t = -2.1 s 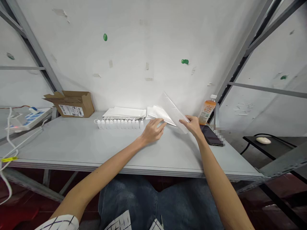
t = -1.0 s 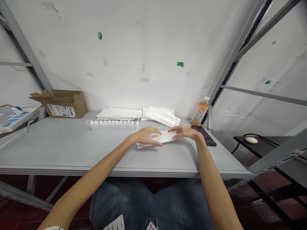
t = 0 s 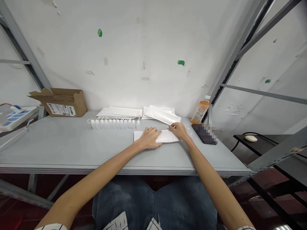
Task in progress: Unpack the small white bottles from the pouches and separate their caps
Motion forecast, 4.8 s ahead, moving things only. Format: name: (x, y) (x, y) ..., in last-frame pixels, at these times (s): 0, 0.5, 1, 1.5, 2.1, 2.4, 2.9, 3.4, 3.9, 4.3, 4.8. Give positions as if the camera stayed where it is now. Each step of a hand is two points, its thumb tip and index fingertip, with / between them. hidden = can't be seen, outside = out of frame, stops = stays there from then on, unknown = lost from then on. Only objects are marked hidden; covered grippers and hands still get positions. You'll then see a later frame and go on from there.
white pouch: (157, 137) (157, 133) (160, 120) (161, 112) (161, 108) (157, 108) (156, 108) (136, 109) (120, 111) stops
small white bottle: hidden hidden hidden hidden hidden hidden hidden (177, 121) (168, 126) (161, 130) (159, 132)
small white bottle: hidden hidden hidden hidden hidden hidden hidden (180, 123) (171, 127) (164, 130) (170, 134)
left hand: (162, 143)/(161, 134) (160, 140)/(161, 130) (161, 128)/(162, 122) (164, 121)/(165, 117) (161, 118)/(165, 115) (159, 117)/(164, 111) (159, 116)/(164, 111) unknown
right hand: (170, 126)/(169, 130) (174, 120)/(172, 125) (173, 120)/(170, 125) (175, 120)/(170, 122) (171, 123)/(174, 125) (172, 122)/(176, 125) (177, 116)/(172, 125) (180, 115)/(176, 123) (164, 122)/(173, 129) (159, 134)/(164, 132) (167, 131)/(167, 129)

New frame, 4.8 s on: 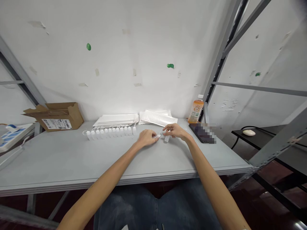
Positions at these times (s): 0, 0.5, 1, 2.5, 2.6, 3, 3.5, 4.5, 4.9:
small white bottle: (156, 137) (133, 139) (115, 143) (86, 141) stops
small white bottle: (167, 137) (159, 133) (150, 136) (95, 139) (95, 139) (94, 139) stops
left hand: (158, 138)/(156, 139) (135, 142)/(134, 141) (117, 146)/(117, 146) (90, 145)/(89, 142) (90, 145)/(89, 142) (90, 145)/(89, 143) (85, 142)/(83, 137) (151, 138)/(152, 136) (151, 131)/(152, 128)
right hand: (163, 135)/(163, 132) (158, 136)/(154, 130) (148, 137)/(151, 136) (94, 144)/(94, 142) (94, 144)/(93, 142) (95, 143)/(95, 141) (97, 146)/(96, 143) (166, 127)/(168, 121) (171, 122)/(170, 123)

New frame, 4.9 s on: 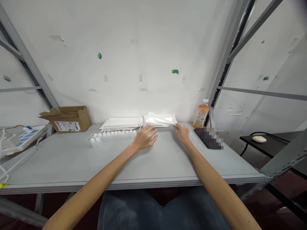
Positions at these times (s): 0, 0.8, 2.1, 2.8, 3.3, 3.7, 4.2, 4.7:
white pouch: (161, 119) (149, 114) (154, 117) (125, 109) (122, 121) stops
small white bottle: hidden hidden hidden (171, 131) (169, 133) (164, 136) (164, 137) (165, 139)
small white bottle: hidden hidden hidden (173, 133) (171, 135) (166, 134) (169, 139) (170, 135)
left hand: (156, 135)/(157, 132) (151, 120)/(156, 114) (153, 122)/(159, 118) (132, 114)/(132, 106) (148, 119)/(148, 114) (171, 141)/(169, 134) (167, 142)/(165, 135) (167, 141)/(166, 139)
right hand: (176, 126)/(174, 126) (169, 122)/(167, 122) (171, 127)/(172, 130) (172, 126)/(172, 130) (171, 126)/(173, 132) (167, 128)/(169, 136) (164, 132)/(166, 135) (169, 131)/(171, 130)

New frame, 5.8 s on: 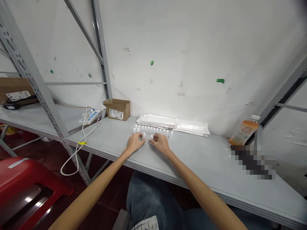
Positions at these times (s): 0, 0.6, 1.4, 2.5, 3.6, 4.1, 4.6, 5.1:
white pouch: (192, 127) (192, 127) (192, 127) (190, 125) (200, 133) (195, 131) (198, 130) (195, 127)
small white bottle: (152, 137) (147, 133) (146, 132) (149, 133) stops
left hand: (144, 139)/(143, 138) (142, 138)/(140, 139) (143, 139)/(141, 143) (183, 144)/(178, 147) (195, 145)/(199, 127) (187, 130)/(196, 126) (192, 127)/(199, 126) (191, 128)/(197, 124)
right hand: (151, 140)/(152, 139) (147, 138)/(146, 129) (147, 136)/(149, 125) (203, 136)/(197, 128) (213, 139)/(206, 135) (220, 139)/(214, 138) (211, 144)/(210, 142) (211, 141)/(210, 143)

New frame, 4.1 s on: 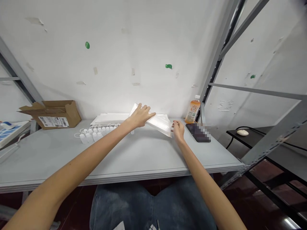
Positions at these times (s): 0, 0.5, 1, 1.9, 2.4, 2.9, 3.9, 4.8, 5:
white pouch: (152, 120) (153, 118) (150, 116) (118, 113) (115, 115) stops
small white bottle: hidden hidden hidden (165, 130) (161, 134) (158, 137) (154, 131) (154, 131) (151, 129)
small white bottle: hidden hidden hidden (168, 132) (164, 134) (161, 135) (157, 133) (157, 133) (159, 132)
left hand: (146, 121)/(154, 115) (149, 117)/(155, 115) (148, 118)/(153, 113) (115, 116)/(115, 108) (154, 126)/(152, 121) (164, 142)/(158, 138) (160, 133)/(156, 137) (156, 131)/(154, 133) (152, 130)/(152, 133)
right hand: (175, 122)/(172, 122) (170, 128)/(169, 127) (170, 125)/(169, 128) (168, 126)/(172, 131) (161, 126)/(165, 133) (157, 127)/(161, 134) (157, 131)/(157, 128) (159, 129)/(159, 128) (159, 128)/(160, 127)

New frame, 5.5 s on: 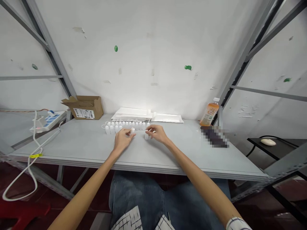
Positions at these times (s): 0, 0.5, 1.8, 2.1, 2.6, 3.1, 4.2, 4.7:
white pouch: (167, 118) (167, 118) (167, 118) (167, 118) (167, 118) (168, 118) (173, 121) (172, 121)
small white bottle: (132, 132) (125, 131) (123, 130) (124, 130) (125, 130) (125, 130) (125, 130) hidden
small white bottle: (147, 135) (133, 131) (128, 130) (128, 130) (128, 130) (128, 130) hidden hidden
left hand: (135, 133)/(133, 133) (129, 134)/(125, 138) (125, 134)/(122, 136) (128, 136)/(125, 140) (162, 137)/(159, 138) (169, 135)/(167, 136) (153, 122)/(151, 117) unknown
right hand: (145, 132)/(147, 132) (134, 132)/(131, 129) (131, 133)/(127, 125) (132, 131)/(129, 125) (171, 122)/(168, 120) (173, 126)/(172, 123) (182, 127)/(179, 123) (182, 127)/(179, 123)

